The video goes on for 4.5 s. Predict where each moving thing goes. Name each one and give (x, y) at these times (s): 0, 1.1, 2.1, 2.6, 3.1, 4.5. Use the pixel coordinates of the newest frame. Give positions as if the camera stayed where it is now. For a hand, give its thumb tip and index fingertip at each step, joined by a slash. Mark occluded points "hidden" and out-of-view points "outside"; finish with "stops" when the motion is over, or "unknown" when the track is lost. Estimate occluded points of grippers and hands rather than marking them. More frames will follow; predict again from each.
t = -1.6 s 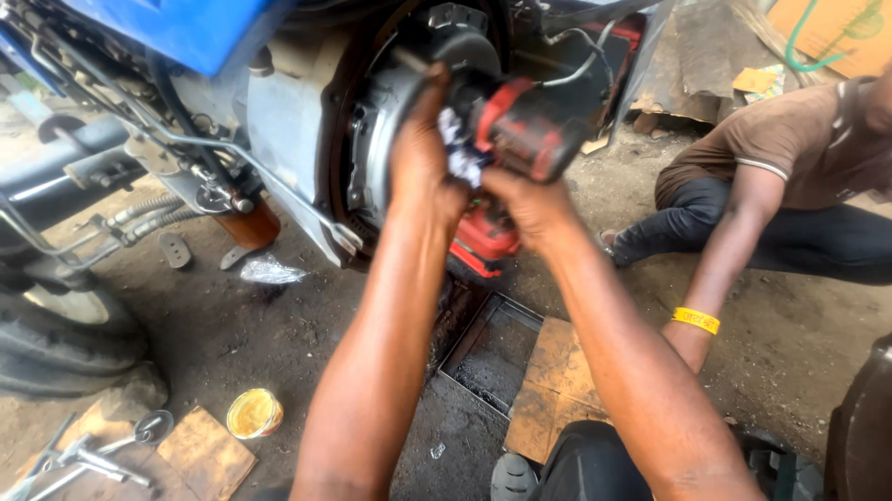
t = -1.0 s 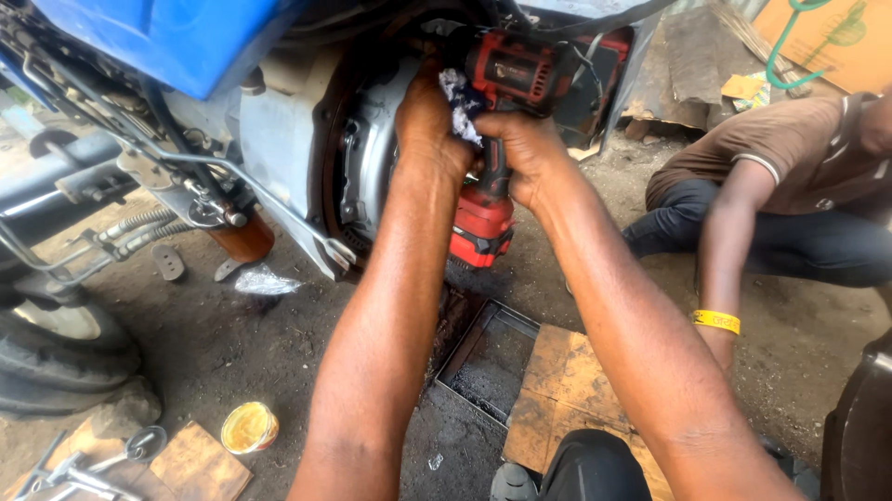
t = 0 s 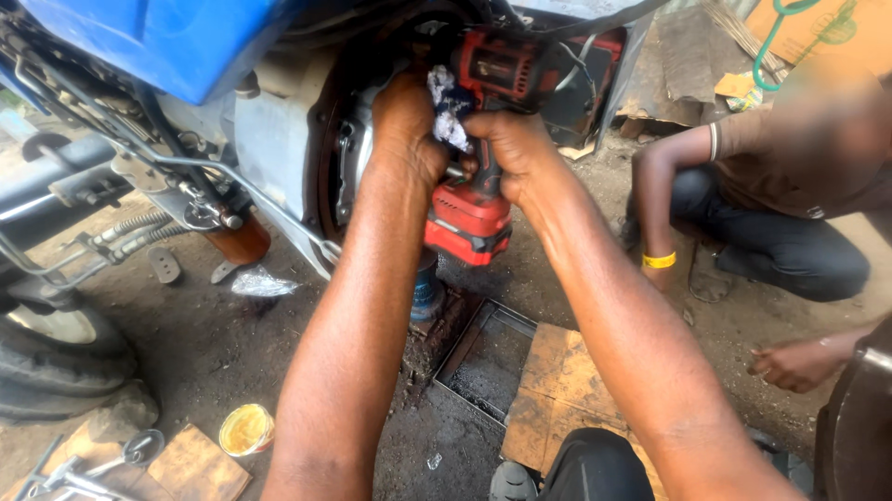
red and black cordless impact wrench: (491, 111) (611, 207) (520, 112) (518, 95) (547, 139) (637, 191)
blue and white rag: (449, 109) (519, 283) (331, 396) (341, 392) hidden (434, 389)
long steel socket: hidden (538, 117) (459, 53) (465, 79) (471, 102) hidden
left hand: (421, 55)/(444, 51) (521, 221)/(524, 228) (359, 386)/(354, 384) (366, 392)/(362, 388) (365, 391)/(362, 388) (457, 351)/(455, 354)
right hand: (458, 124)/(456, 106) (583, 202)/(580, 193) (496, 108)/(498, 111) (496, 108)/(506, 99) (520, 142)/(523, 136) (615, 193)/(617, 181)

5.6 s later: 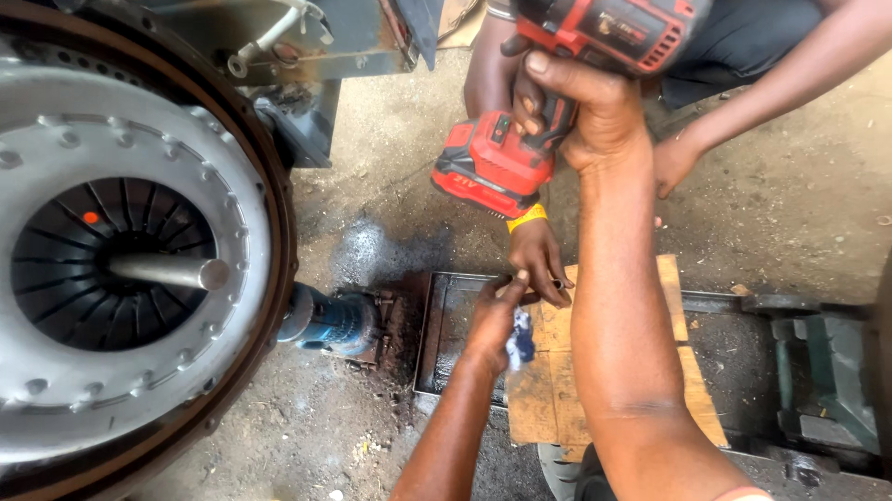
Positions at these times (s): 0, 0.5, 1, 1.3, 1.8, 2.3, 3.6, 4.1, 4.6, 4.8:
red and black cordless impact wrench: (564, 77) (576, 82) (541, 85) (502, 104) (454, 136) (441, 144) (378, 145) (304, 126) (294, 109) (290, 108)
blue and white rag: (520, 338) (530, 338) (486, 357) (384, 226) (356, 190) (359, 191) (342, 181) (284, 164) stops
long steel socket: (557, 285) (538, 304) (462, 302) (341, 161) (296, 119) (296, 129) (259, 102) (178, 90) (169, 81) (166, 82)
left hand: (522, 274)/(508, 277) (520, 303)/(529, 290) (474, 301)/(489, 303) (362, 156)/(382, 168) (284, 103)/(326, 117) (308, 97)/(338, 107) (272, 111)/(300, 85) (206, 106)/(255, 76) (208, 98)/(238, 75) (202, 100)/(234, 62)
right hand: (537, 65)/(515, 50) (558, 57)/(543, 41) (510, 90)/(502, 63) (474, 128)/(461, 94) (427, 165)/(413, 144) (418, 177)/(417, 138) (355, 170)/(354, 149) (297, 158)/(288, 132) (279, 149)/(263, 121) (284, 151)/(263, 118)

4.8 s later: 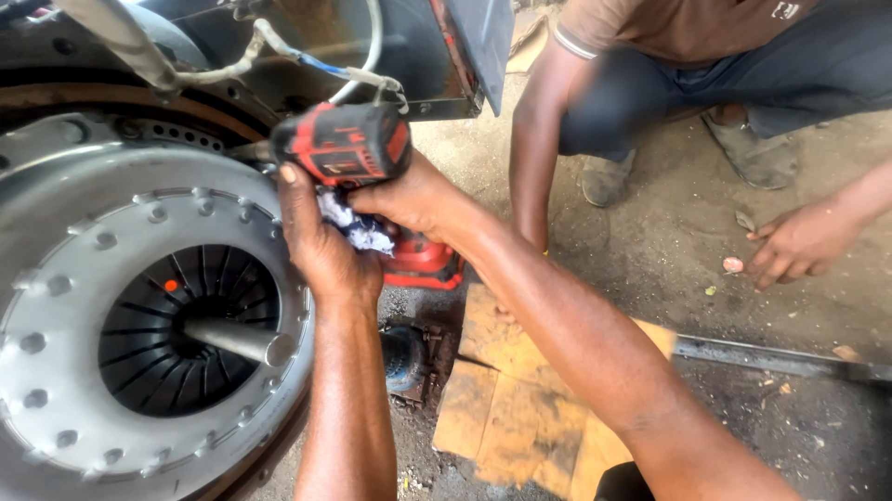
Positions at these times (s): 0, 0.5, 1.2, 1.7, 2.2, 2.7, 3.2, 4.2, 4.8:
red and black cordless impact wrench: (360, 167) (367, 170) (420, 306) (408, 296) (403, 298) (403, 295) (416, 363) (393, 360) (428, 397)
blue and white rag: (354, 224) (347, 208) (404, 337) (377, 327) (371, 332) (376, 324) (392, 399) (369, 397) (403, 452)
long steel socket: (248, 152) (252, 150) (343, 277) (333, 271) (330, 271) (332, 307) (335, 342) (325, 339) (334, 390)
left hand: (280, 170)/(310, 128) (264, 160)/(313, 125) (352, 291)/(395, 264) (336, 282)/(366, 258) (333, 284)/(364, 263) (325, 276)/(355, 255) (348, 353)/(375, 329) (322, 350)/(351, 334) (344, 402)/(370, 383)
right hand: (350, 206)/(333, 173) (361, 207)/(345, 164) (416, 331)/(411, 302) (391, 324)/(387, 294) (377, 326)/(375, 304) (388, 321)/(390, 279) (411, 387)/(408, 360) (389, 381)/(388, 360) (426, 420)/(421, 395)

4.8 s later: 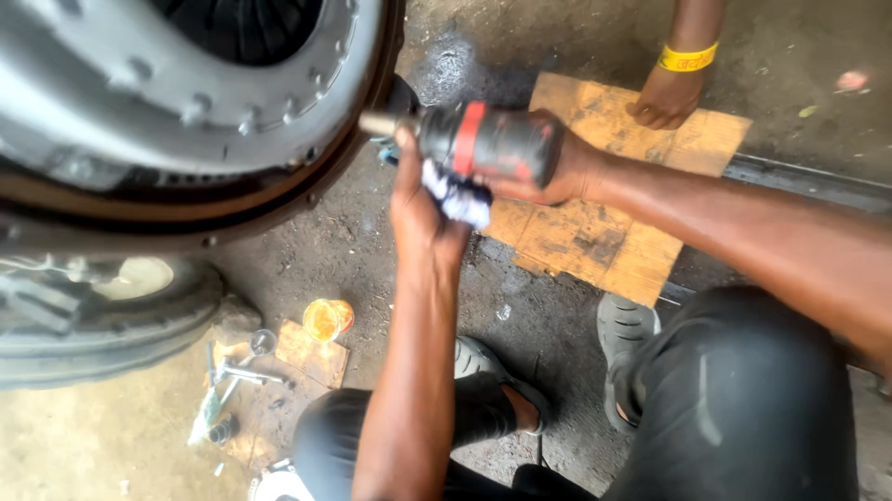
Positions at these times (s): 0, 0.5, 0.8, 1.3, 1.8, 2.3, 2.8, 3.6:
red and black cordless impact wrench: (488, 147) (411, 194) (410, 194) (419, 194) (415, 354) (296, 417) (282, 258) (324, 246)
blue and white rag: (457, 195) (363, 231) (359, 227) (381, 239) (392, 403) outside outside (318, 500)
long steel socket: (383, 124) (284, 160) (283, 157) (290, 162) (286, 374) (169, 457) (207, 255) (264, 229)
left hand: (398, 130)/(427, 116) (291, 166)/(325, 149) (291, 161)/(325, 145) (302, 172)/(343, 164) (319, 356)/(349, 344) (188, 498)/(231, 454) outside/(285, 481) (311, 481)/(323, 460)
right hand: (476, 179)/(475, 152) (392, 222)/(389, 193) (395, 218)/(390, 196) (424, 208)/(420, 190) (431, 375)/(403, 339) (316, 458)/(289, 419) (282, 280)/(276, 255) (327, 260)/(328, 239)

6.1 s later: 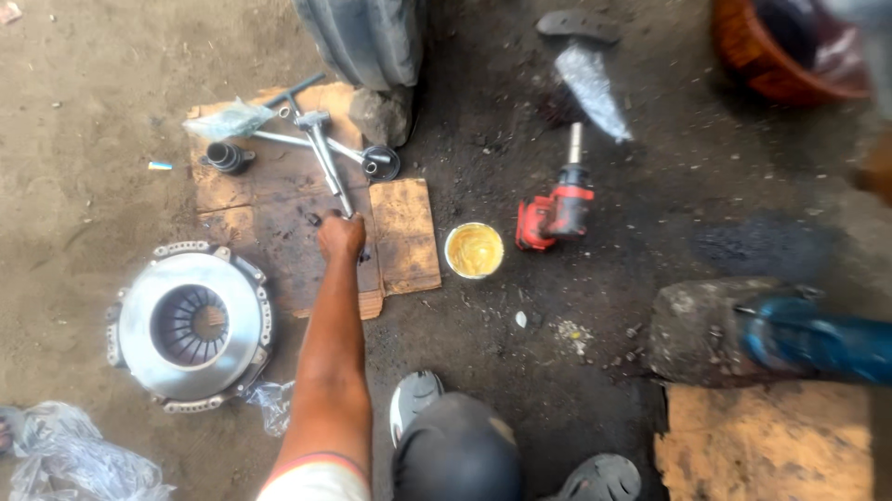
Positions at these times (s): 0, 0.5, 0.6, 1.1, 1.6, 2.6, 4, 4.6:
blue and white rag: hidden (362, 231) (370, 216) (419, 352) outside (635, 489) outside outside
steel hammer: (325, 156) (332, 151) (347, 151) (381, 203) outside outside outside outside
left hand: (360, 211)/(338, 207) (368, 188)/(354, 197) (373, 172)/(370, 182) (351, 269)/(368, 279) outside (730, 462)/(703, 456) outside outside

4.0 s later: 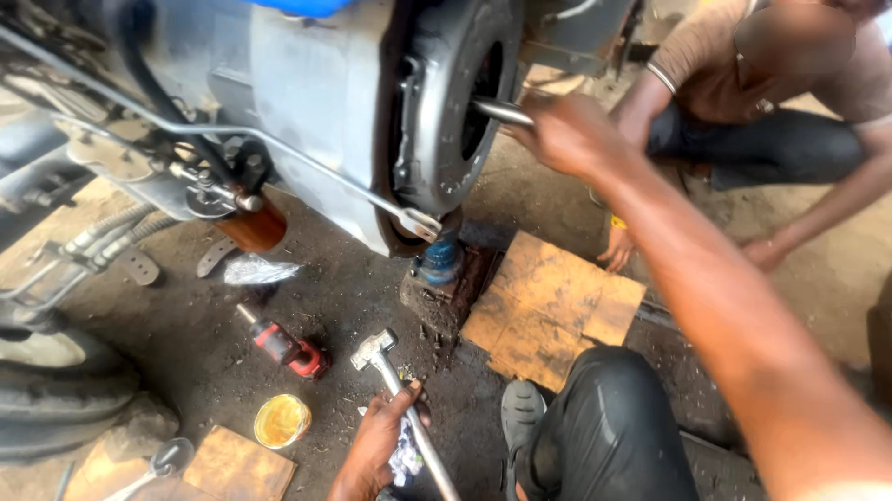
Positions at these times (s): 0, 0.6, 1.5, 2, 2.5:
blue and white rag: (404, 448) (403, 454) (416, 473) (216, 489) hidden
steel hammer: (403, 399) (403, 399) (394, 426) (169, 468) (242, 441)
splined steel clutch alignment shaft: (507, 114) (527, 122) (375, 364) (99, 465) (172, 449)
left hand: (417, 384)/(425, 401) (419, 389)/(426, 402) (383, 403)/(402, 389) (162, 444)/(183, 429) (242, 444)/(242, 428)
right hand: (508, 128)/(526, 117) (552, 150)/(566, 139) (442, 370)/(435, 389) (276, 434)/(277, 414) (295, 488)/(267, 425)

